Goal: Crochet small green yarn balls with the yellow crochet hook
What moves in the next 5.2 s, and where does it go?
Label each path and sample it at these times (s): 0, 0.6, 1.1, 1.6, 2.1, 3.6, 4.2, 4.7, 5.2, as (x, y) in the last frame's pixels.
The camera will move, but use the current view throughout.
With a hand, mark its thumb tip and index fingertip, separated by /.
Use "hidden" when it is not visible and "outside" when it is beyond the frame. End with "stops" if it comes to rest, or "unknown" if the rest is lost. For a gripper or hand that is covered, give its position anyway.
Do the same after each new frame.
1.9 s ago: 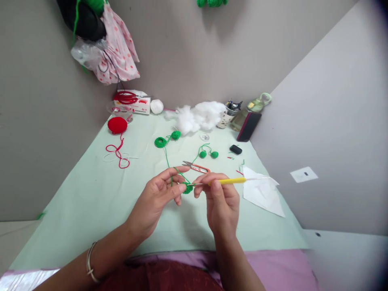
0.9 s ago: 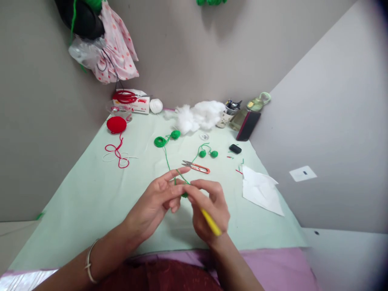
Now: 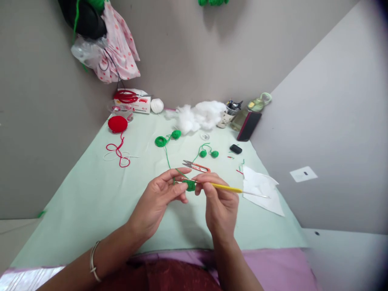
yellow crochet hook: (224, 188) (233, 210) (225, 190) (228, 191) (230, 184) (219, 187) (216, 177) (214, 178) (218, 179)
small green crochet piece: (190, 186) (189, 188) (188, 191) (185, 188) (188, 189) (188, 188) (188, 183) (183, 185) (182, 184)
left hand: (191, 182)/(193, 171) (188, 184)/(188, 174) (189, 183)/(190, 169) (187, 180)/(190, 171) (188, 182)/(190, 173) (191, 185)/(192, 174) (187, 179)/(191, 172) (181, 177)/(186, 168) (181, 178)/(186, 169)
right hand: (203, 181)/(195, 181) (206, 196)/(194, 192) (208, 185)/(197, 186) (206, 185)/(196, 185) (212, 182)/(201, 183) (199, 181)/(192, 181) (206, 174)/(198, 177) (203, 175)/(195, 178) (205, 177)/(195, 180)

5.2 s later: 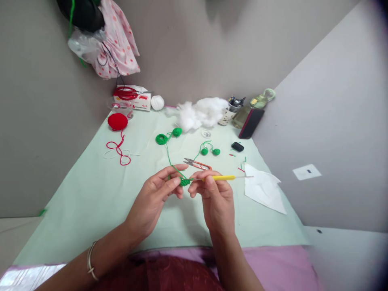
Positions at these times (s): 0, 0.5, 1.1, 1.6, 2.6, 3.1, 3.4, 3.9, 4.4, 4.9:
yellow crochet hook: (221, 178) (228, 201) (228, 186) (227, 184) (196, 217) (222, 183) (226, 188) (227, 189) (230, 194) (225, 179)
right hand: (207, 175)/(198, 178) (201, 192)/(190, 189) (207, 180)/(198, 180) (209, 182)/(197, 183) (191, 190)/(183, 184) (202, 178)/(193, 178) (204, 183)/(194, 182) (204, 183)/(193, 183) (204, 185)/(195, 182) (209, 179)/(198, 181)

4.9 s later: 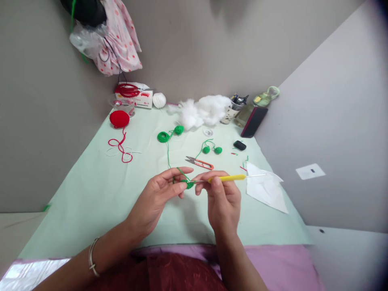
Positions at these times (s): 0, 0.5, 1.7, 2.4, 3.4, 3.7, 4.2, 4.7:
yellow crochet hook: (230, 178) (218, 207) (231, 184) (223, 189) (200, 216) (231, 183) (238, 185) (231, 180)
ring-shaped green yarn skein: (163, 137) (163, 137) (163, 137) (168, 140) (169, 144) (171, 148) stops
right hand: (214, 177)/(202, 179) (200, 189)/(191, 185) (211, 182)/(200, 181) (200, 183)/(192, 180) (194, 194)/(185, 189) (212, 180)/(200, 181) stops

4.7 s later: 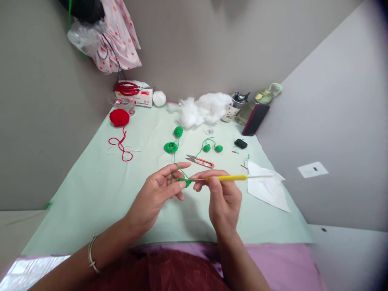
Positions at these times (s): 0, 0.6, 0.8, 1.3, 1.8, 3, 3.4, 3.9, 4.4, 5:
yellow crochet hook: (229, 178) (226, 182) (219, 195) (225, 183) (208, 212) (234, 195) (235, 192) (222, 199) (227, 176) (230, 197)
ring-shaped green yarn skein: (171, 148) (172, 155) (173, 156) (173, 156) (173, 156) (173, 156) (173, 156) (173, 156) (173, 156) (172, 165)
small green yarn ball: (178, 132) (178, 132) (178, 132) (178, 132) (178, 132) (178, 132) (178, 132) (178, 132) (178, 132) (177, 140)
right hand: (211, 177)/(200, 178) (210, 178)/(200, 179) (198, 184)/(190, 179) (206, 177)/(197, 178) (195, 192)/(184, 187) (209, 190)/(198, 186) (207, 184)/(197, 182) (200, 186)/(192, 181) (212, 175)/(202, 178) (204, 186)/(194, 183)

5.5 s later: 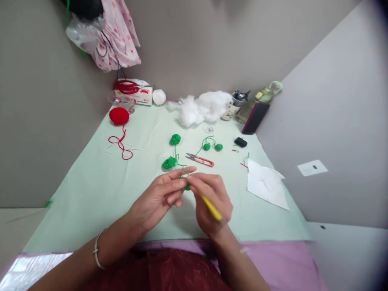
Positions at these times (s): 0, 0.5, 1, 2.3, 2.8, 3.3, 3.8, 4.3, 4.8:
yellow crochet hook: (210, 207) (226, 175) (233, 194) (210, 209) (226, 178) (228, 170) (234, 181) (236, 186) (239, 185)
small green crochet piece: (187, 187) (190, 182) (186, 182) (186, 186) (190, 179) (189, 180) (186, 178) (186, 181) (186, 181)
left hand: (190, 177)/(194, 167) (191, 181)/(194, 167) (188, 180)/(190, 166) (189, 176)/(192, 163) (193, 177)/(192, 157) (192, 179)/(195, 160) (190, 176)/(190, 164) (190, 177)/(192, 165) (190, 178)/(191, 172)
right hand: (197, 185)/(190, 180) (210, 173)/(200, 175) (210, 187)/(199, 183) (197, 185)/(188, 180) (206, 173)/(198, 173) (214, 167)/(205, 171) (215, 176)/(204, 176) (216, 179)/(205, 178) (221, 179)/(209, 180)

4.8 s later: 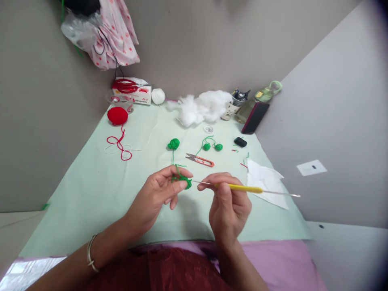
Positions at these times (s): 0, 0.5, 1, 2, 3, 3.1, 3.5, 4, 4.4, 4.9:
yellow crochet hook: (241, 188) (238, 187) (230, 190) (230, 198) (229, 175) (227, 173) (217, 201) (227, 190) (225, 175) (232, 189)
left hand: (191, 180)/(192, 174) (191, 180)/(191, 180) (196, 181)/(189, 156) (192, 179)/(192, 164) (192, 183)/(195, 164) (192, 185)/(196, 167) (193, 178)/(192, 162) (191, 174)/(193, 161) (191, 177)/(193, 161) (189, 181)/(189, 164)
right hand: (223, 182)/(211, 183) (218, 180)/(207, 181) (209, 182)/(200, 179) (206, 187)/(197, 183) (216, 174)/(207, 178) (216, 172)/(207, 178) (196, 183)/(190, 178) (204, 179)/(196, 175) (207, 171)/(198, 172) (209, 184)/(199, 181)

